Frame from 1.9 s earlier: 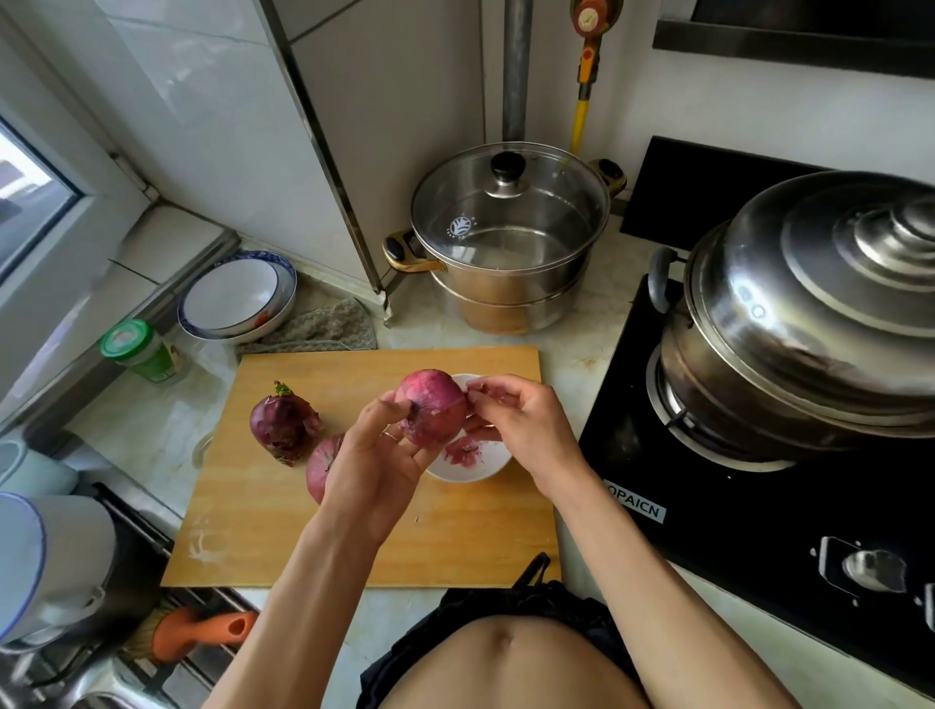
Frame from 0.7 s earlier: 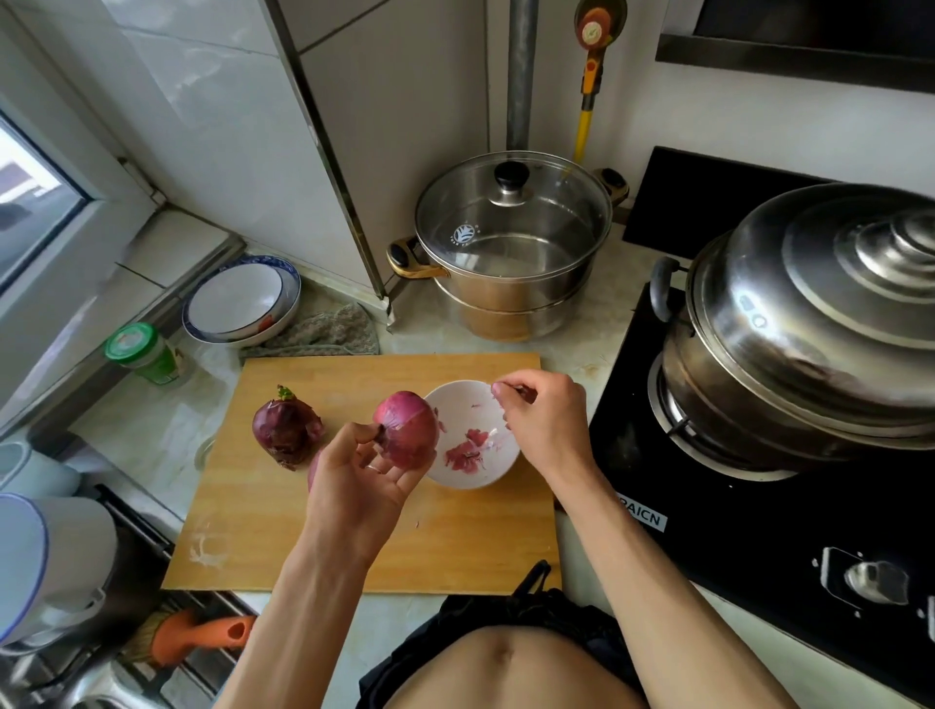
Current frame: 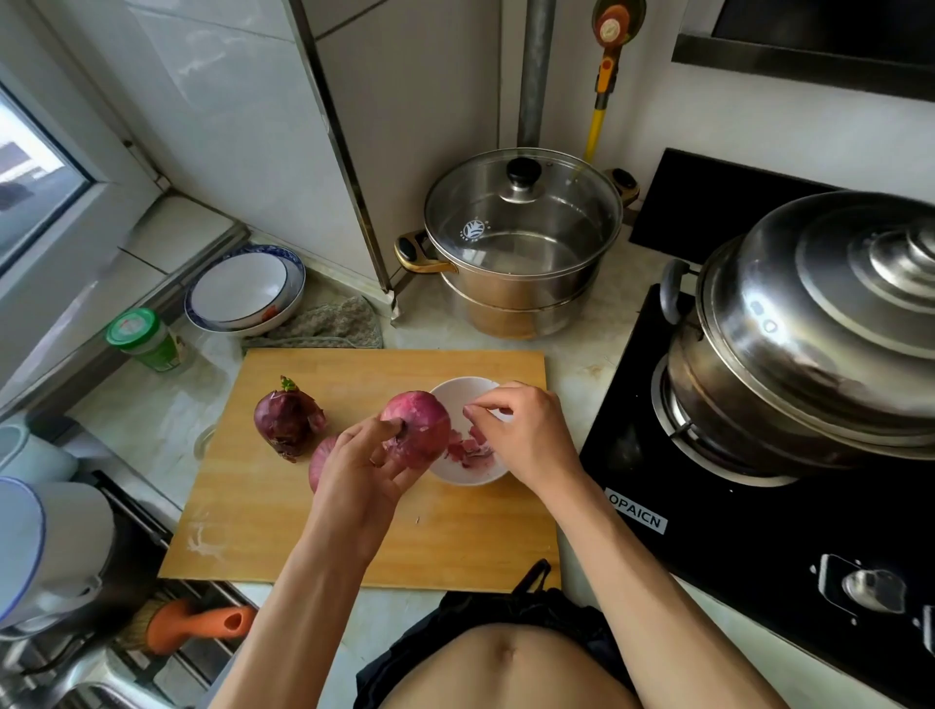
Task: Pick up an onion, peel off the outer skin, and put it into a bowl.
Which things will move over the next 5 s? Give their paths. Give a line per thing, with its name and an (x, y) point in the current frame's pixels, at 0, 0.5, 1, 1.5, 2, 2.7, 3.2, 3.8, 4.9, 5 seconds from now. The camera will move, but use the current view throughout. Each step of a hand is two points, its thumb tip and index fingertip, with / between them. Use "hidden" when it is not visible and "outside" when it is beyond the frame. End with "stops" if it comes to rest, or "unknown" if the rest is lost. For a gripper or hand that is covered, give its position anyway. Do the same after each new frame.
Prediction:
pinkish-red onion: (415, 427) (426, 419) (435, 419) (436, 414) (444, 423) (447, 430) (444, 424) (419, 411) (436, 406) (437, 404)
left hand: (400, 427)/(403, 419) (436, 419)/(414, 401) (453, 432)/(411, 401) (424, 401)/(422, 405) (433, 394)/(448, 405) (440, 401)/(451, 412) (435, 396)/(446, 410) (404, 387)/(416, 401) (424, 406)/(417, 391) (427, 406)/(419, 390)
right hand: (469, 402)/(468, 412) (451, 417)/(434, 404) (460, 417)/(448, 402) (462, 408)/(456, 376) (453, 424)/(449, 391) (457, 428)/(456, 401) (466, 408)/(464, 398) (485, 394)/(485, 394) (475, 407)/(460, 393) (477, 408)/(459, 395)

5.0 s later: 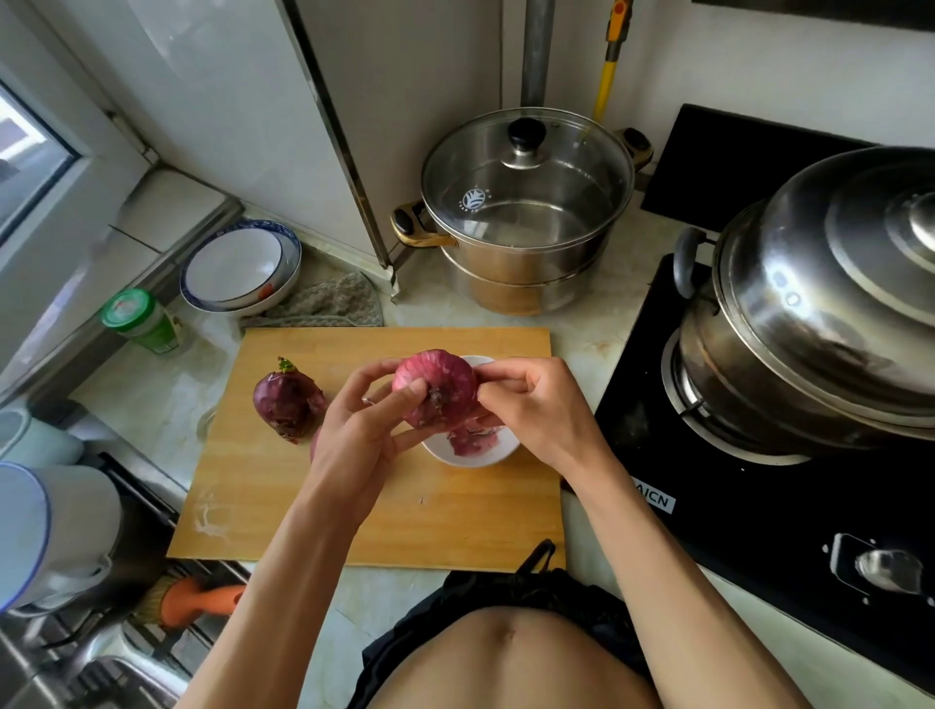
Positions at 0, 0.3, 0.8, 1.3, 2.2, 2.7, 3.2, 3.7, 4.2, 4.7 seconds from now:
pinkish-red onion: (435, 387) (435, 387) (433, 386) (435, 387) (448, 399) (443, 400) (448, 399) (416, 373) (427, 382) (434, 388)
small scrap of onion skin: hidden hidden hidden hidden hidden hidden hidden (485, 364) (483, 393) hidden
left hand: (425, 389)/(418, 372) (428, 392)/(414, 369) (433, 386)/(413, 369) (413, 353)/(439, 385) (438, 361)/(457, 396) (432, 361)/(455, 406) (440, 362)/(462, 390) (400, 349)/(451, 368) (424, 371)/(443, 370) (435, 389)/(434, 359)
right hand: (478, 390)/(458, 377) (468, 399)/(452, 381) (479, 389)/(458, 374) (462, 387)/(459, 349) (465, 405)/(465, 368) (480, 381)/(472, 361) (481, 365)/(476, 370) (491, 356)/(488, 360) (487, 391)/(482, 390) (461, 387)/(465, 384)

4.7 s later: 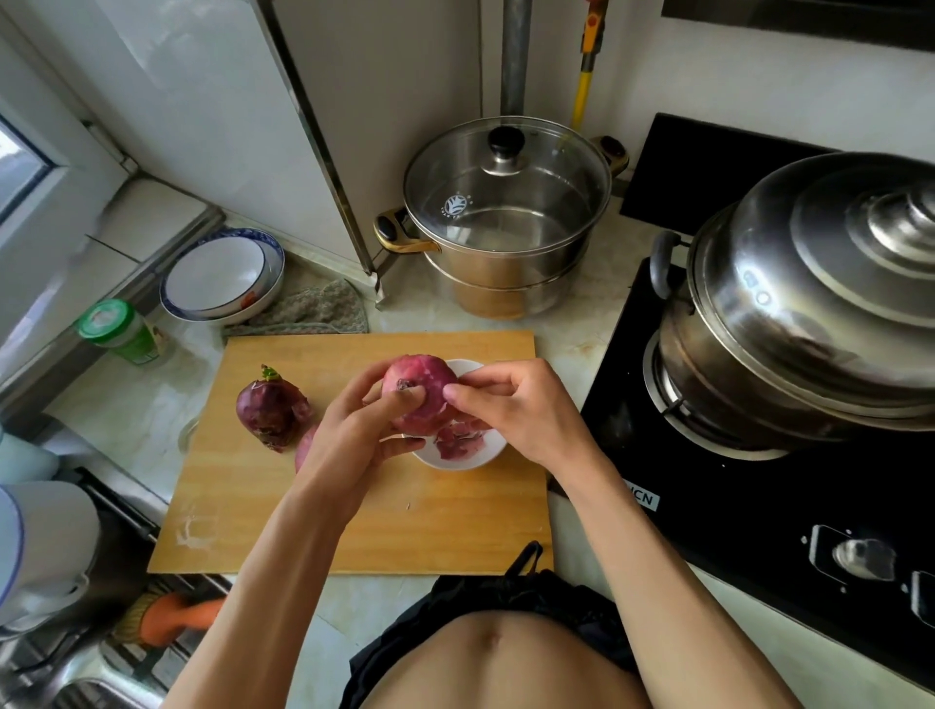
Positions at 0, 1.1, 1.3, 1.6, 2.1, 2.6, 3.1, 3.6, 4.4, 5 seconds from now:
pinkish-red onion: (419, 392) (412, 398) (416, 401) (418, 403) (424, 407) (425, 400) (417, 396) (403, 401) (397, 389) (424, 409)
left hand: (421, 393)/(420, 363) (398, 352)/(448, 398) (405, 355)/(446, 405) (413, 351)/(445, 397) (421, 355)/(451, 405) (423, 348)/(455, 394) (406, 358)/(441, 405) (381, 370)/(441, 409) (372, 373)/(411, 386) (415, 395)/(409, 387)
right hand: (447, 390)/(450, 387) (437, 398)/(430, 348) (443, 400)/(430, 351) (443, 405)/(428, 364) (452, 408)/(444, 375) (458, 394)/(463, 380) (461, 391)/(461, 368) (467, 404)/(458, 397) (490, 397)/(479, 389) (445, 410)/(434, 363)

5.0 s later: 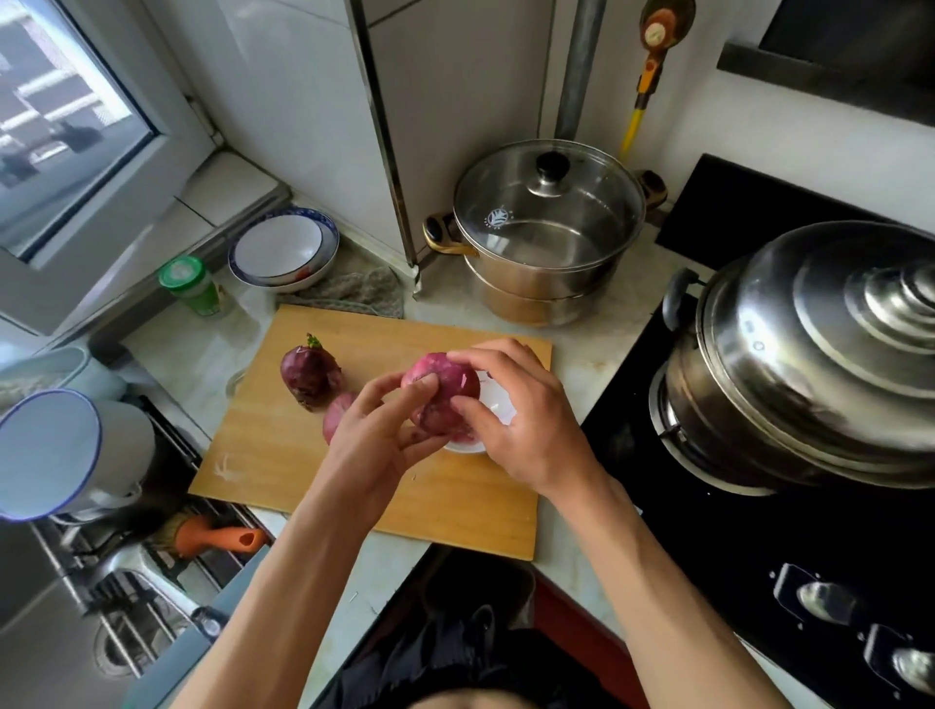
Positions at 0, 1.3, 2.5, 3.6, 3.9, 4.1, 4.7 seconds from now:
pinkish-red onion: (441, 392) (381, 355) (372, 382) (392, 385) (408, 390) (418, 392) (421, 392)
thin pink strip of onion skin: hidden hidden (441, 381) (480, 388) hidden hidden hidden
left hand: (435, 379)/(431, 372) (393, 361)/(355, 342) (361, 390)/(379, 374) (378, 389)/(399, 372) (390, 391)/(422, 381) (398, 382)/(439, 393) (398, 379)/(445, 398)
right hand: (459, 396)/(455, 354) (409, 352)/(424, 356) (440, 373)/(461, 401) (477, 385)/(492, 403) (511, 397)/(499, 390) (477, 386)/(465, 376) (456, 394)/(459, 392)

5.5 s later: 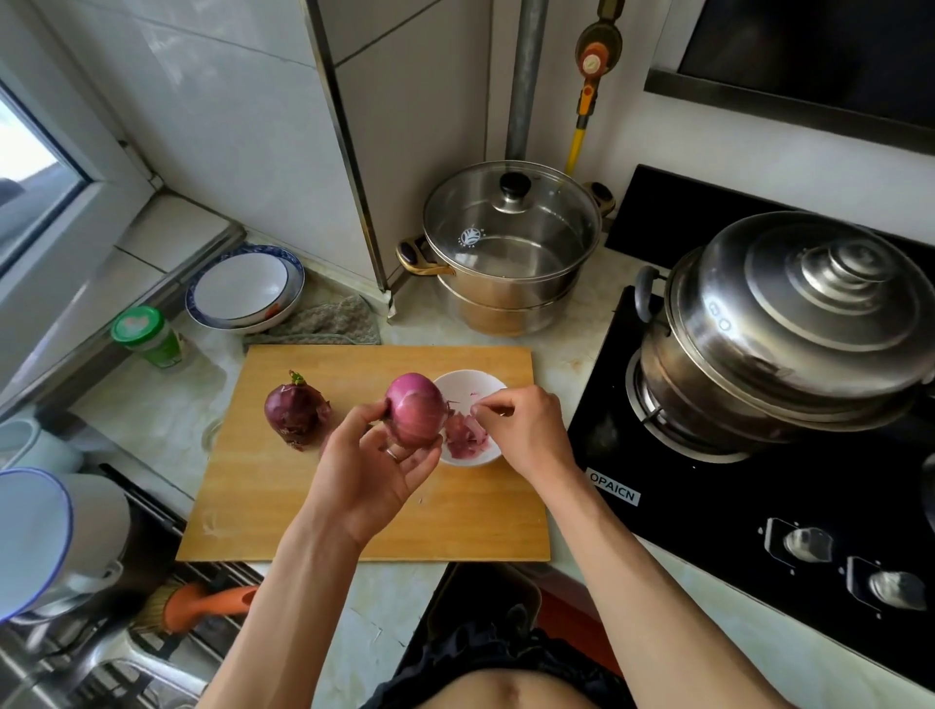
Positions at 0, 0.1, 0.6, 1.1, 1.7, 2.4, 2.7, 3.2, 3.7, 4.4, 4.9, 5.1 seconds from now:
pinkish-red onion: (415, 409) (417, 412) (448, 411) (443, 414) (438, 418) (446, 411) (453, 414) (448, 392) (444, 405) (441, 400) (435, 408) (432, 408)
left hand: (398, 405)/(424, 414) (406, 412)/(417, 416) (431, 383)/(462, 398) (428, 384)/(453, 411) (429, 387)/(447, 420) (437, 380)/(453, 408) (444, 383)/(461, 407) (442, 362)/(454, 386) (435, 376)/(446, 398) (429, 375)/(452, 406) (426, 390)/(441, 407) (421, 388)/(438, 407)
right hand: (479, 406)/(476, 413) (478, 404)/(478, 408) (463, 405)/(467, 372) (452, 414)/(456, 378) (450, 418)/(449, 380) (456, 411)/(454, 371) (465, 410)/(462, 369) (472, 377)/(472, 363) (474, 382)/(472, 376) (495, 387)/(492, 392) (481, 407)/(489, 408) (487, 397)/(487, 401)

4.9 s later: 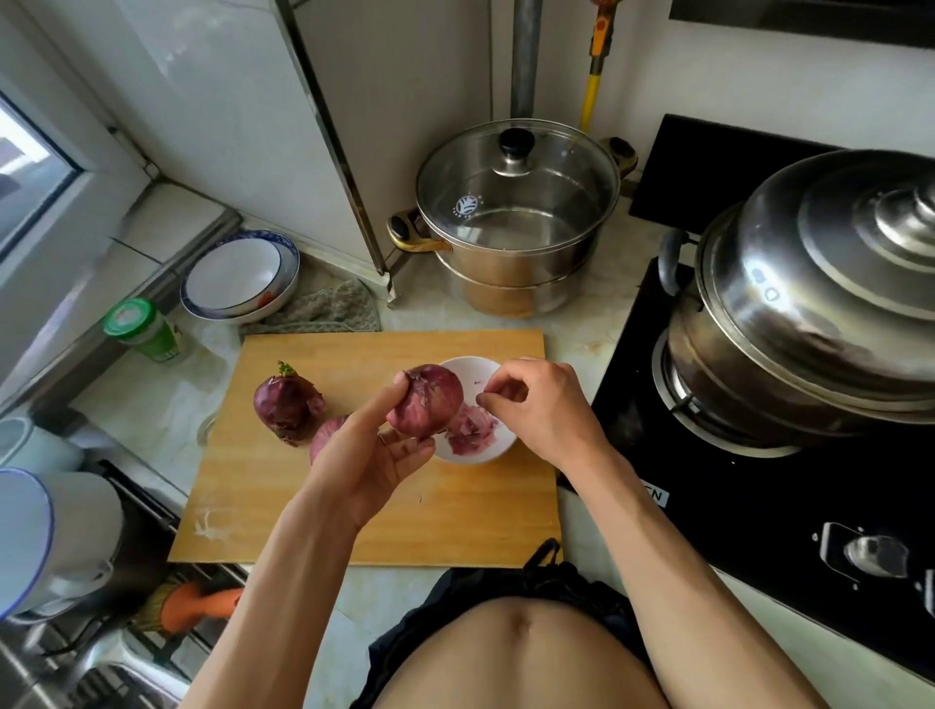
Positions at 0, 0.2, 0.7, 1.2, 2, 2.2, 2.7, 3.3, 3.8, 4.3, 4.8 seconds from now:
pinkish-red onion: (424, 401) (421, 400) (441, 387) (438, 399) (432, 388) (434, 386) (443, 390) (410, 373) (417, 401) (428, 389) (436, 386)
left hand: (411, 380)/(433, 398) (406, 378)/(429, 399) (439, 398)/(442, 373) (445, 412)/(433, 380) (412, 352)/(449, 390) (416, 350)/(464, 398) (423, 356)/(466, 389) (384, 349)/(436, 373) (420, 391)/(424, 377) (448, 392)/(424, 351) (450, 390)/(431, 351)
right hand: (479, 398)/(489, 399) (487, 386)/(486, 391) (464, 381)/(454, 375) (479, 398)/(457, 386) (451, 395)/(455, 352) (465, 379)/(466, 351) (478, 354)/(477, 358) (485, 364)/(484, 364) (479, 381)/(481, 386) (456, 390)/(459, 367) (465, 386)/(462, 361)

